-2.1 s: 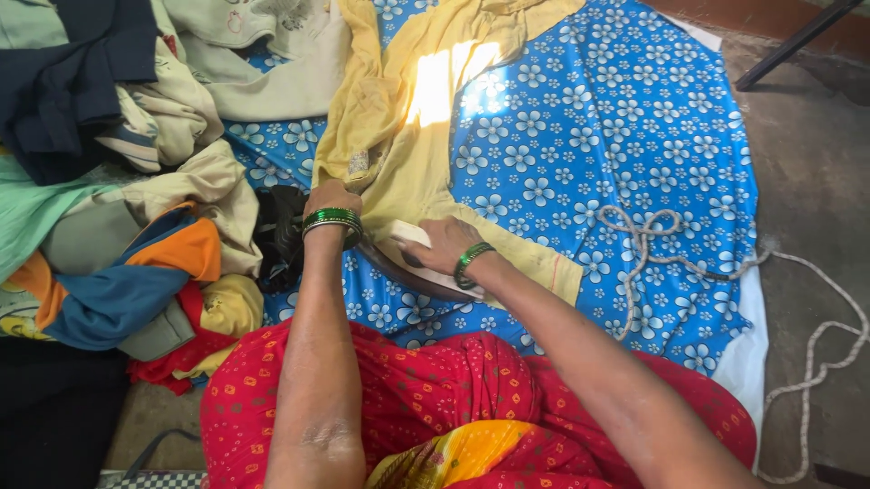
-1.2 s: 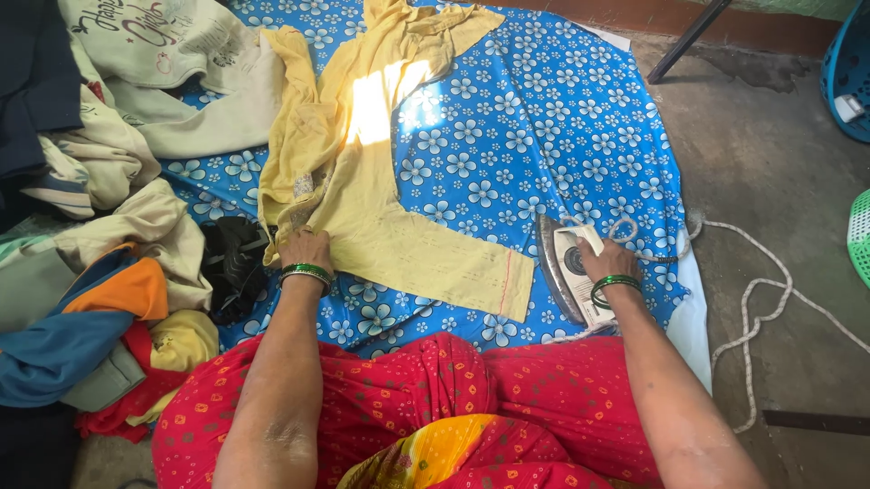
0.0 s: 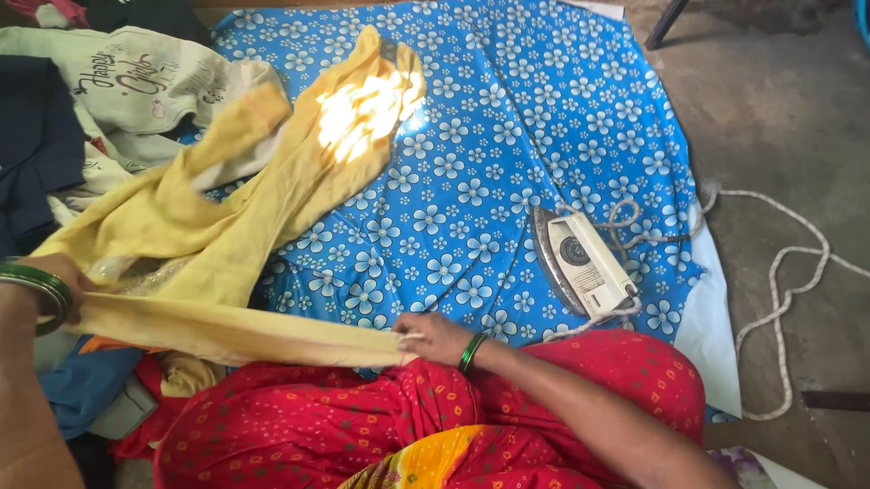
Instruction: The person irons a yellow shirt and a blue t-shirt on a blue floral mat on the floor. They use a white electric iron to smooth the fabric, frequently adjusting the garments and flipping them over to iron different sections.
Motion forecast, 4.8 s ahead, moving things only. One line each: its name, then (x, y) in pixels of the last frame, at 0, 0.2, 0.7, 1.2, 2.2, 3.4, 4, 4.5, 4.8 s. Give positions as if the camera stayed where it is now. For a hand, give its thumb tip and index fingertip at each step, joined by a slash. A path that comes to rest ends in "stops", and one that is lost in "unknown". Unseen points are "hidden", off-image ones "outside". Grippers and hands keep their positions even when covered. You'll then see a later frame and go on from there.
yellow long-sleeved shirt: (252, 217) (280, 211) (357, 192) (338, 201) (332, 181) (325, 189) (324, 182) (332, 177) (326, 171)
white electric iron: (582, 264) (582, 264) (582, 264) (575, 262) (465, 253) (475, 276) (464, 277) (432, 257) (415, 231)
left hand: (113, 269)/(111, 263) (205, 226)/(205, 216) (355, 158)/(359, 126) (382, 280)/(371, 272) (387, 229)/(384, 223) (353, 256)/(351, 250) (383, 227)/(381, 223) (363, 210)/(362, 212) (328, 205)/(329, 207)
right hand: (408, 342)/(404, 329) (467, 314)/(474, 311) (519, 268)/(531, 267) (569, 246)/(583, 258) (464, 241)/(486, 237) (471, 260)/(491, 250) (469, 270)/(483, 261) (439, 249)/(454, 237) (413, 222)/(432, 206)

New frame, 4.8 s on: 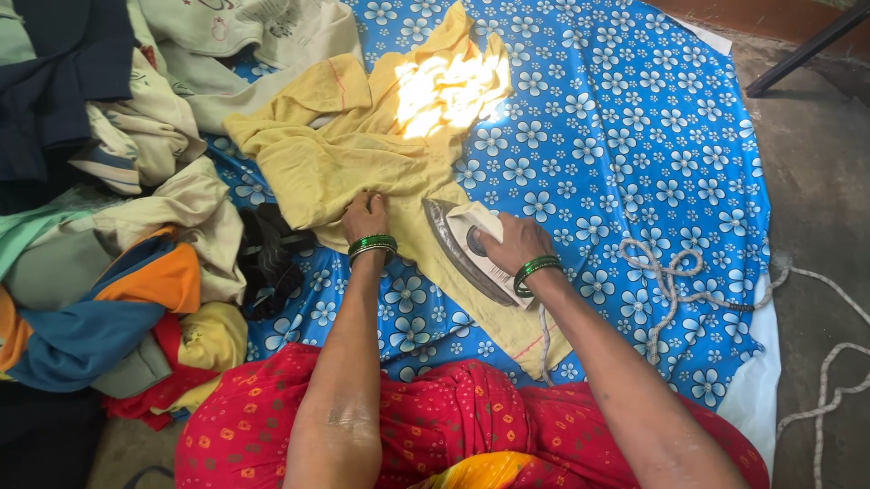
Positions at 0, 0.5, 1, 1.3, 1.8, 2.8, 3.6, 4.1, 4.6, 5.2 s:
yellow long-sleeved shirt: (383, 156) (380, 170) (376, 187) (382, 186) (397, 209) (455, 184) (369, 242) (366, 233) (372, 234) (374, 240)
white electric iron: (480, 251) (483, 323) (550, 377) (601, 337) (645, 352) (654, 346) stops
left hand: (379, 194)/(377, 196) (381, 201)/(380, 202) (399, 285)/(400, 263) (381, 276)/(392, 265) (477, 316)/(472, 309) (269, 203)/(299, 176) (372, 263)/(371, 246) (382, 286)/(381, 269) (358, 277)/(371, 262) (324, 241)/(329, 233)
right hand: (476, 238)/(497, 223) (486, 308)/(503, 296) (555, 368)/(553, 346) (594, 316)/(610, 312) (622, 286)/(650, 273) (734, 111)/(708, 89) (535, 362)/(548, 330) (544, 332)/(550, 321) (547, 321)/(548, 282) (542, 313)/(547, 300)

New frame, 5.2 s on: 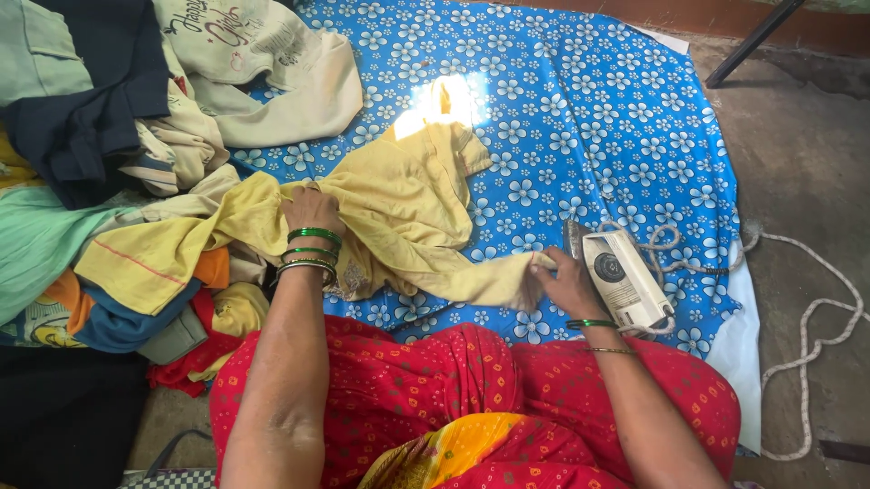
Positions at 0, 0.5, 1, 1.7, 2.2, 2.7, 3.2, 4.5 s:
yellow long-sleeved shirt: (374, 217) (373, 221) (398, 252) (352, 118) (345, 141) (345, 147) (342, 141) (328, 142)
white electric iron: (618, 277) (618, 277) (618, 277) (618, 277) (618, 277) (619, 276) (556, 257) (395, 231)
left hand: (330, 221)/(335, 215) (332, 229)/(340, 219) (378, 268)/(384, 248) (315, 156)/(314, 155) (308, 219)/(313, 213) (324, 203)/(333, 233) (326, 202)/(331, 217) (303, 207)/(300, 211)
right hand: (532, 275)/(537, 264) (520, 325)/(512, 309) (536, 310)/(532, 306) (585, 247)/(575, 244) (541, 324)/(556, 316) (622, 244)/(635, 252) (561, 238)/(564, 249) (388, 218)/(411, 220)

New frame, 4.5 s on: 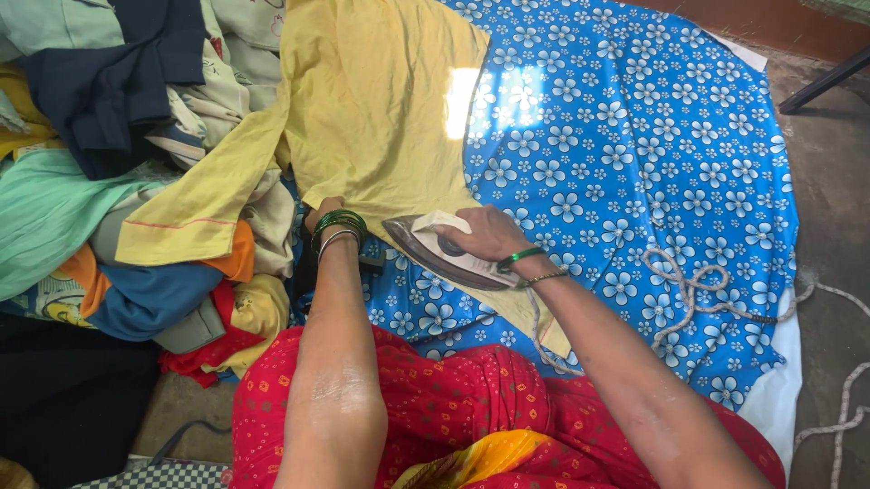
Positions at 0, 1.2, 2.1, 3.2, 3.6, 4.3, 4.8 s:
yellow long-sleeved shirt: (374, 136) (380, 137) (386, 135) (388, 128) (338, 118) (394, 131) (390, 133)
white electric iron: (453, 253) (565, 326) (652, 307) stops
left hand: (339, 202)/(333, 204) (325, 199)/(326, 191) (338, 197)/(327, 198) (347, 197)/(291, 188) (183, 150)/(190, 152) (466, 129)/(453, 113) (456, 197)/(446, 199)
right hand: (438, 232)/(459, 235) (562, 299)/(571, 300) (670, 265)/(679, 290) (571, 326)/(556, 306) (505, 359)/(504, 349) (589, 344)/(586, 340) (672, 289)/(704, 286)

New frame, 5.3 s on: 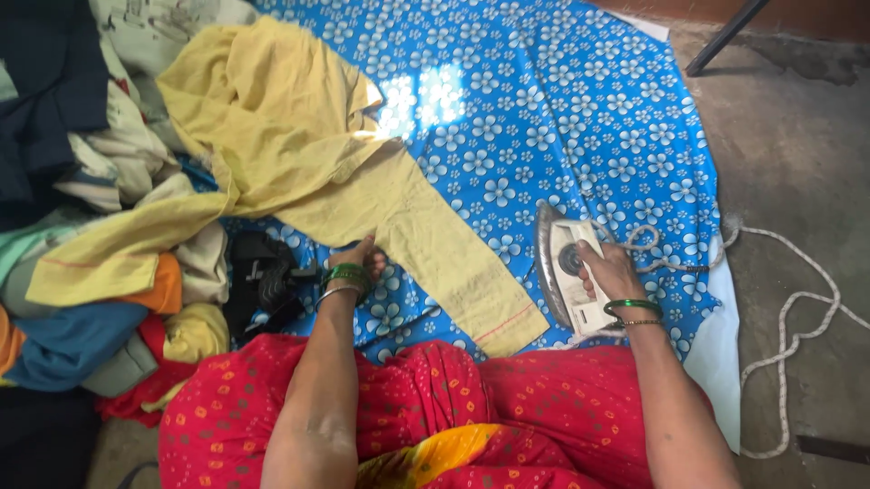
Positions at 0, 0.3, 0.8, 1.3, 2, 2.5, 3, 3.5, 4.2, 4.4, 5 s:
white electric iron: (576, 272) (505, 281) (478, 262) (445, 208) (481, 259) (474, 286) (431, 263) (459, 297) (495, 283) (461, 252) (450, 214)
left hand: (373, 235)/(377, 248) (371, 230)/(373, 242) (371, 236)/(371, 239) (370, 234)/(372, 237) (362, 231)/(369, 235) (348, 231)/(351, 238) (340, 232)/(345, 242) (338, 228)/(342, 233) (357, 236)/(339, 228) (393, 249)/(371, 224) (399, 250)/(370, 220)
right hand: (579, 242)/(579, 256) (507, 256)/(516, 263) (470, 235)/(485, 249) (431, 169)/(447, 189) (467, 229)/(477, 243) (461, 269)/(481, 274) (412, 243)/(432, 241) (443, 281)/(461, 288) (482, 263)/(500, 273) (447, 226)/(470, 229) (432, 176)/(454, 193)

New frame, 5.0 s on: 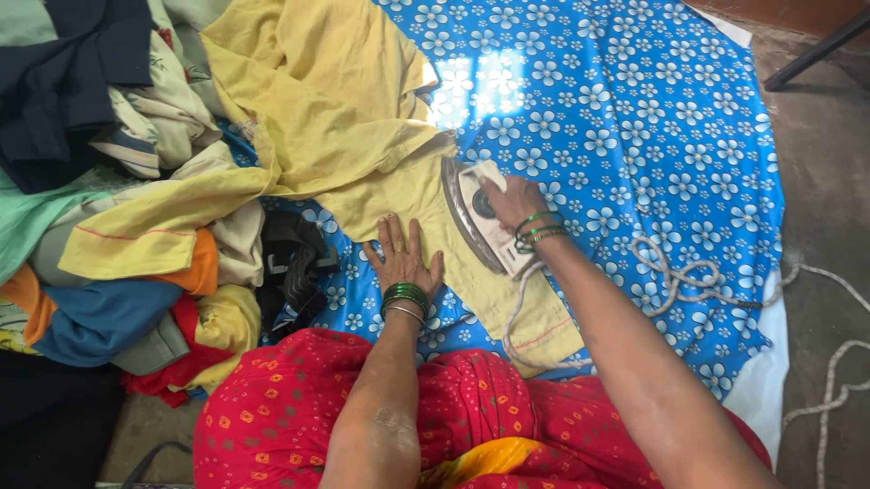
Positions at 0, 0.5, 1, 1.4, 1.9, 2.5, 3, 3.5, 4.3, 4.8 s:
yellow long-sleeved shirt: (347, 136) (347, 136) (347, 136) (332, 149) (505, 277) (513, 421) (835, 37) (817, 94) stops
white electric iron: (489, 217) (599, 282) (617, 286) stops
black strap mount: (295, 269) (295, 269) (295, 269) (295, 269) (295, 269) (295, 269) (295, 269) (300, 263) outside hidden
left hand: (438, 253)/(410, 217) (434, 254)/(406, 219) (435, 253)/(406, 220) (391, 230)/(353, 207) (552, 357)/(569, 332) (384, 248)/(390, 244) (391, 243)/(395, 241) (337, 291)/(308, 262) (409, 389)/(380, 356) (490, 463)/(480, 424)
right hand: (484, 179)/(501, 198) (608, 250)/(615, 270) (495, 243)/(516, 212) (480, 325)/(469, 313) (614, 318)/(574, 307) (501, 391)/(481, 352) outside (526, 351)/(523, 333) outside outside

